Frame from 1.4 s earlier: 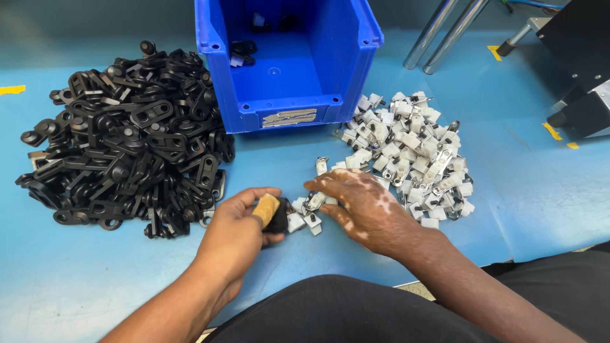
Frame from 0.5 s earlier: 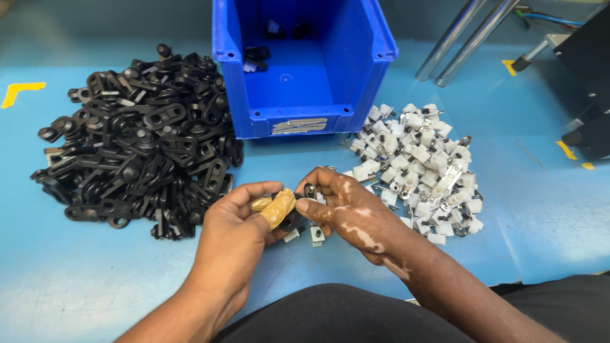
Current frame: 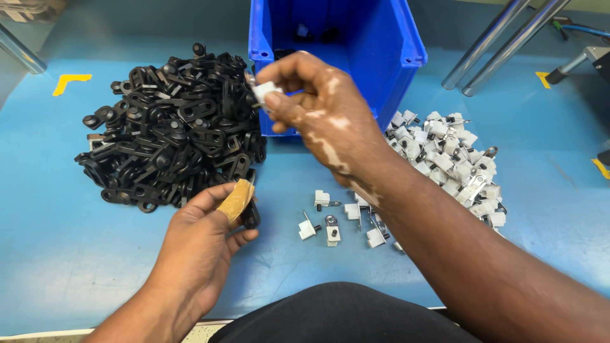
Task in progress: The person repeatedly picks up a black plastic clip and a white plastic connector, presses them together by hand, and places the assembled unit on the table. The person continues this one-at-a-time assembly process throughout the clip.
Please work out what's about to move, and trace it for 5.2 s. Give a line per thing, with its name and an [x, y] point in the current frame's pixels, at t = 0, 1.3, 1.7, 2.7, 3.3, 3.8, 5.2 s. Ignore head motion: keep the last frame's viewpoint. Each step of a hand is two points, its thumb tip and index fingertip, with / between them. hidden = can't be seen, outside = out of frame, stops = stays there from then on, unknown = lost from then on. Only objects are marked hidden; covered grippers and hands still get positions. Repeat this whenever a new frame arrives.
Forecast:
black plastic clip: [250, 213] [377, 173] [400, 168] [442, 131] [443, 125] [443, 120] [312, 66]
white connector with metal tab: [266, 92] [395, 169] [424, 146] [495, 140] [469, 152] [449, 153] [319, 70]
left hand: [234, 213]/[245, 190] [366, 156]/[382, 169] [383, 159]/[388, 127] [422, 122]/[421, 106] [441, 128]/[447, 93] [413, 110]/[421, 96] [194, 80]/[193, 60]
right hand: [261, 101]/[259, 86] [398, 185]/[396, 160] [420, 165]/[440, 131] [461, 149]/[485, 128] [445, 159]/[470, 142] [426, 176]/[477, 150] [436, 118]/[458, 87]

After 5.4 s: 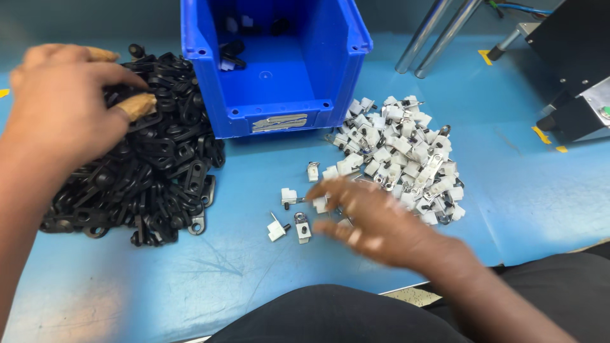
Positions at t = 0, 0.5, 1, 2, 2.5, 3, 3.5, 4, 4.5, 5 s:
black plastic clip: hidden [266, 186] [321, 160] [353, 159] [356, 156] [375, 146] [390, 118] [386, 111] [382, 105] [370, 123]
white connector with metal tab: [303, 229] [324, 174] [368, 139] [368, 114] [380, 128] [412, 117] [445, 114] [408, 117] [385, 137] [373, 148]
left hand: [136, 105]/[135, 84] [250, 163]/[263, 163] [294, 153]/[316, 144] [345, 145]/[343, 105] [337, 144]/[352, 100] [367, 130]/[358, 99] [368, 108]/[369, 70] [368, 97]/[352, 57] [352, 107]/[356, 77] [326, 140]/[344, 98]
right hand: [320, 218]/[317, 190] [325, 184]/[320, 173] [360, 150]/[363, 119] [359, 131]/[368, 112] [372, 152]/[389, 113] [396, 135]/[438, 102] [405, 125]/[449, 96] [373, 124]/[395, 91] [363, 162]/[413, 129] [338, 194]/[400, 148]

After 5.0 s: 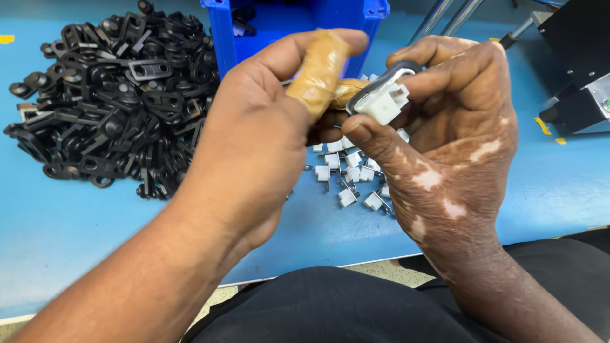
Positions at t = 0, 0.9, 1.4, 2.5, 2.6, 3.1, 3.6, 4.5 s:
black plastic clip: [381, 83] [252, 36] stops
white connector with metal tab: [384, 102] [282, 59] [240, 41] stops
black plastic clip: hidden hidden [240, 123] [374, 143] [370, 143] [374, 141] [426, 78] [438, 107]
white connector with metal tab: hidden [275, 199] [302, 185] [377, 115] [380, 111] [412, 97] [509, 26] hidden
left hand: [341, 84]/[362, 44] [168, 66]/[135, 43] [212, 166]/[228, 111] [349, 134]/[363, 88] [354, 128]/[382, 74] [372, 106]/[377, 101] [396, 69]/[408, 42] [420, 76]/[430, 46]
right hand: [351, 133]/[414, 93] [351, 88]/[364, 64] [304, 198]/[303, 179] [374, 121]/[372, 92] [375, 108]/[370, 82] [384, 122]/[425, 89] [441, 70]/[499, 47] [484, 19]/[404, 47]

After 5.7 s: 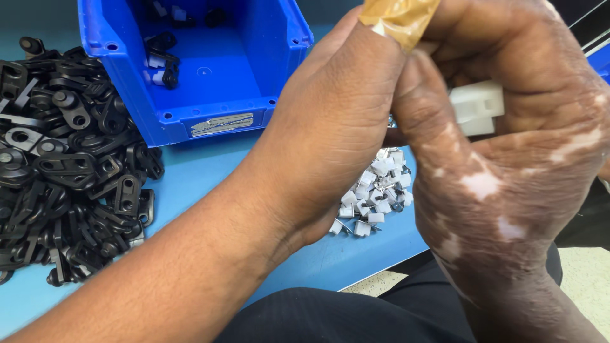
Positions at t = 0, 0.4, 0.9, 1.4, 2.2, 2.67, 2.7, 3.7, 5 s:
black plastic clip: hidden hidden [454, 84] [428, 116] [392, 125] [466, 88] [470, 89] [398, 132] [405, 122]
white connector with metal tab: [476, 107] [482, 89] [475, 82] [469, 74] [421, 98] [522, 49] [528, 50] hidden [419, 102]
left hand: [395, 3]/[436, 54] [383, 27]/[436, 85] outside/[398, 12] [452, 27]/[473, 25] outside/[461, 36] [464, 36]/[499, 66] [470, 33]/[501, 65] unknown
right hand: [444, 70]/[427, 67] [440, 57]/[436, 58] outside/[447, 19] [405, 85]/[456, 16] [390, 83]/[416, 26] [470, 28]/outside [471, 30]/outside [449, 48]/[425, 10] [462, 19]/[365, 21]

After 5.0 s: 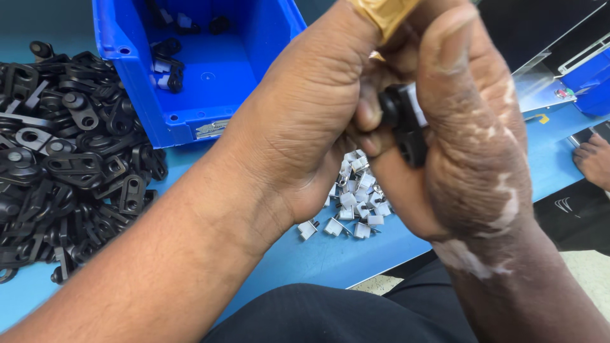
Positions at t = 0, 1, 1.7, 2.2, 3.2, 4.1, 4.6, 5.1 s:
black plastic clip: [404, 122] hidden [409, 105] [359, 117] [311, 128] [258, 189] [254, 185] hidden
white connector with metal tab: [417, 103] [452, 88] [438, 92] [388, 94] [337, 104] [271, 161] [292, 153] [370, 137]
left hand: outside/[408, 49] outside/[459, 20] [332, 105]/[359, 100] [332, 102]/[355, 106] [215, 121]/[193, 85] [230, 191]/[246, 190] [225, 199]/[254, 169] [303, 137]/[309, 145]
right hand: [455, 26]/[368, 28] [413, 55]/[414, 52] [422, 110]/[439, 52] [381, 127]/[388, 75] [335, 133]/[335, 88] [277, 192]/[269, 149] [268, 188]/[290, 129] [320, 164]/[334, 131]

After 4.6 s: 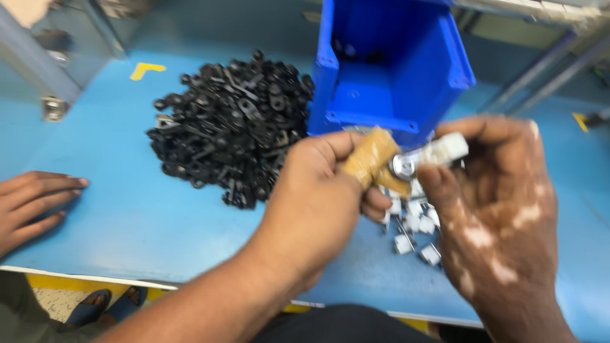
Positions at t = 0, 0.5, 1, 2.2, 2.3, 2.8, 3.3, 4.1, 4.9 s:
black plastic clip: [402, 166] hidden hidden [478, 128] [478, 128] hidden hidden hidden hidden
white connector with metal tab: [444, 150] [527, 150] [518, 138] [458, 156] [449, 157] [432, 136] hidden hidden hidden
left hand: [374, 171]/[404, 156] [457, 141]/[457, 150] [451, 128]/[471, 119] [431, 143]/[432, 157] [414, 146]/[418, 156] [402, 135]/[406, 150] [357, 55]/[337, 35] [326, 66]/[337, 43] [323, 66]/[334, 46]
right hand: [417, 169]/[449, 131] [482, 152]/[494, 138] [483, 131]/[503, 117] [434, 166]/[486, 146] [427, 170]/[477, 152] [411, 146]/[440, 129] [342, 62]/[340, 49] [341, 72]/[342, 58] [349, 104]/[349, 86]

